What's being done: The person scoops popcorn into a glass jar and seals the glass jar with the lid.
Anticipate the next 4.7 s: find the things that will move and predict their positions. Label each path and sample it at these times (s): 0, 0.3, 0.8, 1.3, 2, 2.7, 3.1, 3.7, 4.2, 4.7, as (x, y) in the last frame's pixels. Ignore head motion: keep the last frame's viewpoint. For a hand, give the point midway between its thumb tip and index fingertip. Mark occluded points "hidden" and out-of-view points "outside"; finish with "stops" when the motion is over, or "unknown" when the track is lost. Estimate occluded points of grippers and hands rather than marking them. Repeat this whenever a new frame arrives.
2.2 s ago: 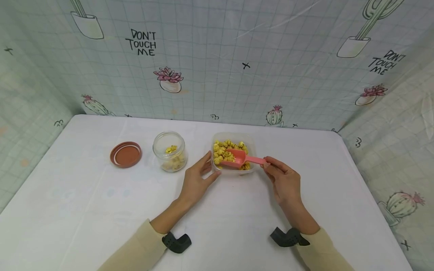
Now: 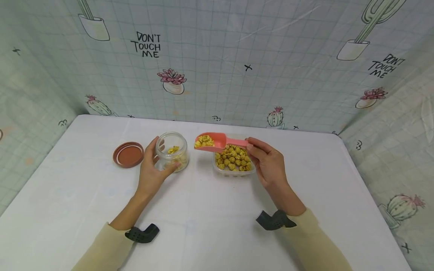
pink plastic scoop: (221, 142) (211, 139) (198, 136) (193, 133) (189, 130) (196, 131) (214, 131) (244, 142) (259, 145) (262, 147)
left hand: (167, 151) (167, 151) (167, 151) (166, 152) (166, 152) (166, 152) (166, 153) (165, 152) (167, 151) (204, 161)
right hand: (248, 142) (239, 138) (224, 132) (215, 125) (206, 116) (220, 120) (244, 125) (272, 137) (286, 139) (287, 139)

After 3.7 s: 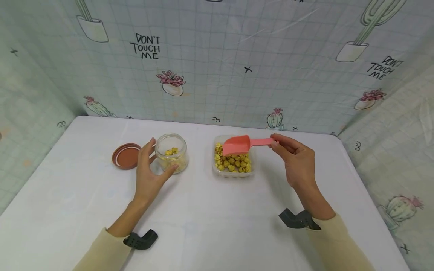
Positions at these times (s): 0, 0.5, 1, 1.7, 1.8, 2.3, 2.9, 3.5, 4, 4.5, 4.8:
pink plastic scoop: (244, 144) (259, 147) (262, 148) (261, 149) (262, 149) (253, 153) (245, 156) (237, 159) (238, 159) (238, 157) (242, 156)
left hand: (164, 153) (166, 152) (203, 162) (215, 167) (215, 167) (215, 167) (216, 164) stops
right hand: (272, 138) (286, 141) (287, 140) (278, 139) (277, 138) (269, 144) (265, 151) (258, 158) (260, 159) (260, 158) (264, 158)

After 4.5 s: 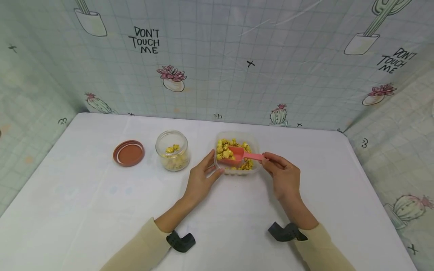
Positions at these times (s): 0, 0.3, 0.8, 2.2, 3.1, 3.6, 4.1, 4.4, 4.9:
pink plastic scoop: (241, 155) (244, 154) (249, 153) (247, 140) (222, 136) (204, 134) (195, 135) (195, 134) (192, 131)
left hand: (217, 160) (217, 160) (217, 161) (178, 151) (167, 149) stops
right hand: (263, 156) (268, 156) (272, 154) (274, 142) (249, 135) (232, 131) (222, 128) (220, 125) (213, 118)

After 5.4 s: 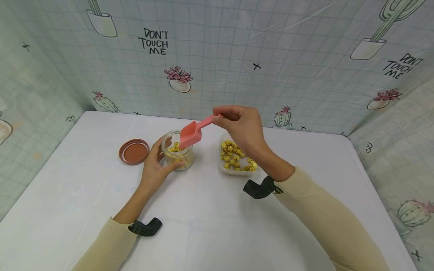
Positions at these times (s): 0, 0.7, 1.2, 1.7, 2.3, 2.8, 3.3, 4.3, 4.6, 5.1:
pink plastic scoop: (195, 131) (197, 133) (218, 131) (241, 139) (262, 149) (265, 150) (260, 149) (246, 150) stops
left hand: (173, 149) (173, 149) (172, 149) (170, 149) (167, 143) (205, 153) (222, 158) stops
right hand: (212, 115) (220, 120) (246, 122) (270, 132) (288, 143) (285, 145) (276, 145) (267, 148) (263, 150) (266, 150)

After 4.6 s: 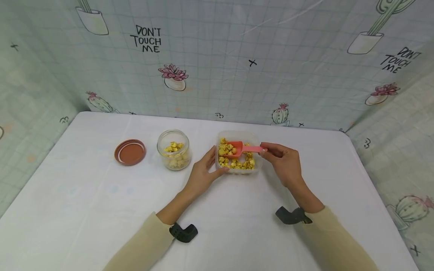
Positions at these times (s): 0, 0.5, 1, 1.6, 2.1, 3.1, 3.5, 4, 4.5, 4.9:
pink plastic scoop: (240, 149) (242, 149) (245, 148) (249, 146) (251, 143) (225, 132) (207, 131) (194, 131) (193, 128) (195, 127)
left hand: (220, 157) (220, 157) (220, 157) (220, 157) (216, 163) (164, 146) (169, 149) stops
right hand: (260, 149) (264, 148) (269, 147) (273, 145) (276, 142) (253, 130) (235, 127) (218, 122) (208, 113) (214, 113)

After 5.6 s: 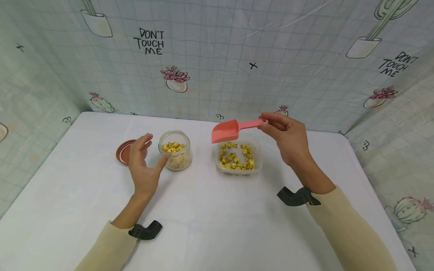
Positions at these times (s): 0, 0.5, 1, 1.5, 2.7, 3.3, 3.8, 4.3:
pink plastic scoop: (233, 129) (252, 140) (255, 145) (252, 143) (251, 156) (249, 158) (245, 159) (242, 159)
left hand: (158, 144) (181, 154) (215, 162) (218, 163) unknown
right hand: (260, 118) (278, 131) (278, 135) (272, 132) (267, 143) (269, 152) (266, 155) (263, 158)

